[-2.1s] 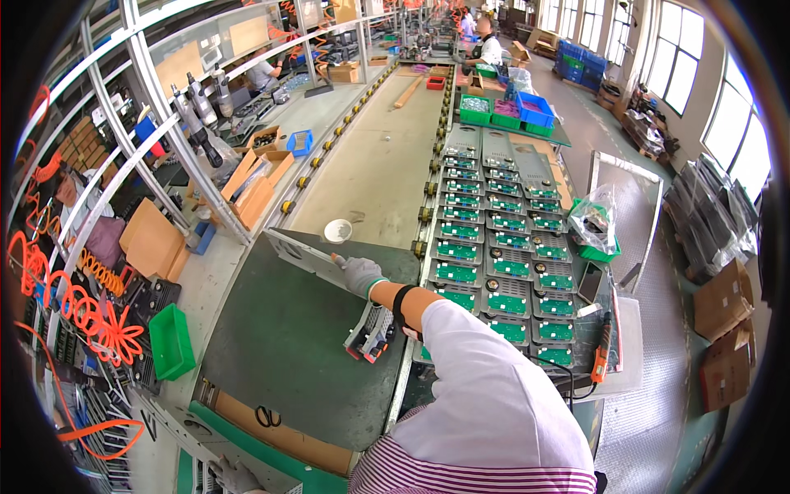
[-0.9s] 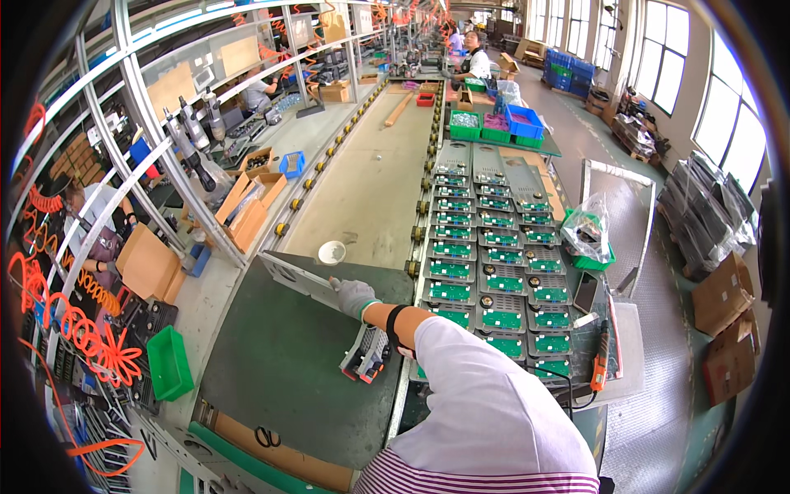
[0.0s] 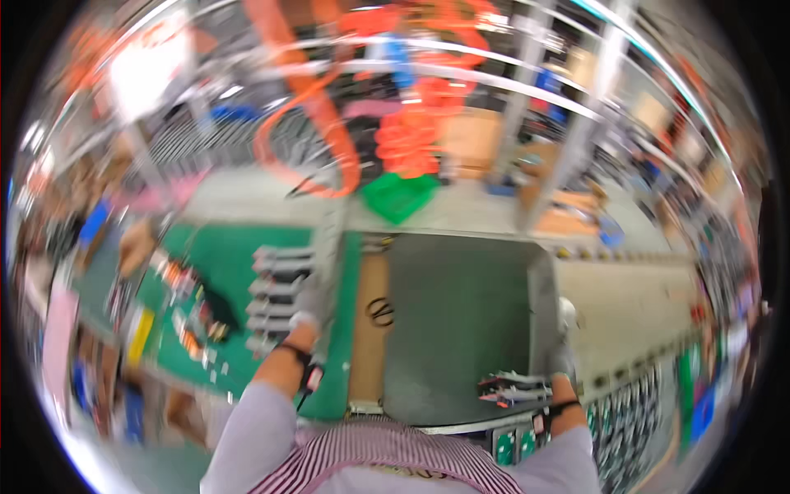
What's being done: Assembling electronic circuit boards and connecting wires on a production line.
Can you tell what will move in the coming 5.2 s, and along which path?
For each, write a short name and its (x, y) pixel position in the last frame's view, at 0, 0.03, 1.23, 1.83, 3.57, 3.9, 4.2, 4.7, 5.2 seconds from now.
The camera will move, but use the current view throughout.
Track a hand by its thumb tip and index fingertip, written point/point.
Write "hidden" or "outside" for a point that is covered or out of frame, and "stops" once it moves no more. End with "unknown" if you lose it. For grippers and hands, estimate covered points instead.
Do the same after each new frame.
grey L-shaped metal chassis panel: (543, 327) (545, 320) (505, 323) stops
left hand: (325, 303)/(323, 292) (327, 301)/(326, 289) (189, 339)/(194, 337) (198, 309)/(200, 309) (204, 305)/(206, 300) (199, 314)/(203, 312) (186, 289)/(186, 288) (182, 337)/(180, 335) (199, 341)/(204, 337)
right hand: (560, 346)/(563, 339) (559, 346)/(564, 336) (440, 365)/(440, 345) (357, 378)/(355, 362) (343, 403)/(343, 390) (344, 401)/(345, 390) (348, 401)/(346, 389) (271, 350)/(271, 334) (211, 310)/(223, 292)

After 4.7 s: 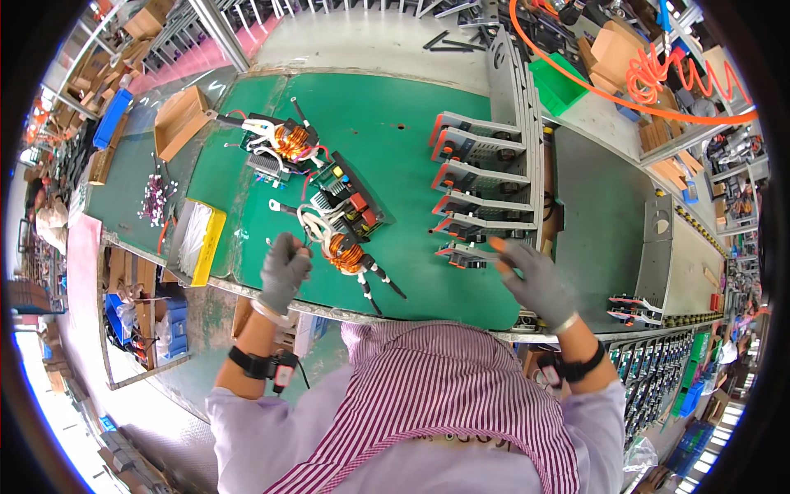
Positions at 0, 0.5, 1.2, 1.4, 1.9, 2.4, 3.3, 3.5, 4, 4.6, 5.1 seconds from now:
circuit board assembly with copper coil: (342, 212) (342, 209) (652, 226) (653, 221) (609, 170) (594, 164) (603, 162) stops
circuit board assembly with copper coil: (281, 148) (281, 148) (281, 148) (281, 148) (281, 148) (281, 148) (274, 153) (276, 159) (295, 202) (608, 219) (619, 246)
left hand: (305, 251)/(301, 247) (326, 248)/(330, 240) (634, 322)/(652, 301) (650, 296)/(657, 279) (612, 211)/(613, 203) (586, 213)/(582, 201) (297, 159)/(268, 143) (292, 170)/(270, 166) (277, 219)/(296, 196) (601, 344)/(637, 308) (648, 295)/(651, 273)
right hand: (501, 269)/(499, 246) (350, 200)/(365, 172) (679, 214)/(682, 174) (671, 206)/(672, 179) (615, 158)/(603, 141) (602, 151)/(594, 132) (590, 203)/(584, 172) (535, 177)/(520, 143) (348, 135)/(338, 111) (648, 216)/(643, 195) (636, 228)/(631, 213)

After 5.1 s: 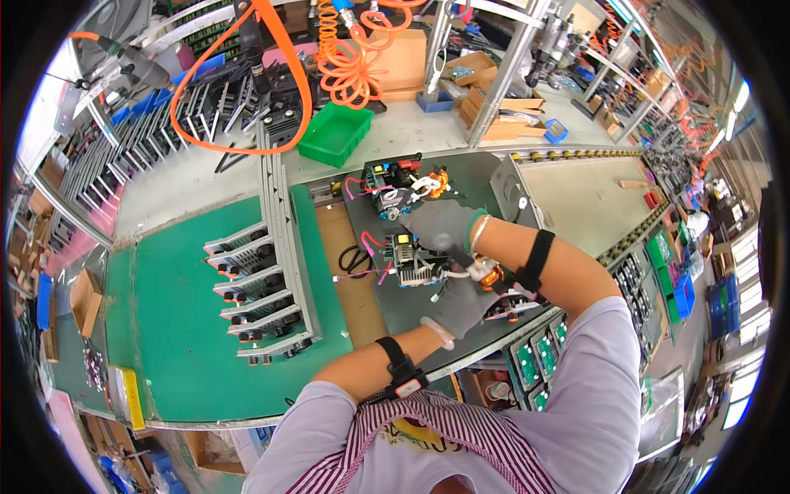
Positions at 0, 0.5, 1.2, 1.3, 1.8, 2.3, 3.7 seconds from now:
circuit board assembly with copper coil: (432, 262) (412, 250) (417, 238) (415, 237) (413, 235) (413, 235) hidden
dark green conveyor pallet: (434, 274) (434, 274) (434, 274) (434, 274) (444, 275) (491, 256) hidden
left hand: (497, 290)/(485, 266) (470, 259)/(455, 250) (463, 259)/(450, 258) (461, 268)/(451, 268) (348, 372)/(349, 367) (343, 378)/(342, 371) (435, 470)/(444, 463)
right hand: (421, 239)/(413, 225) (407, 226)/(391, 217) (472, 195)/(466, 176) (485, 251)/(481, 235) (375, 344)/(375, 324) (431, 312)/(430, 296) (589, 370)/(581, 341)

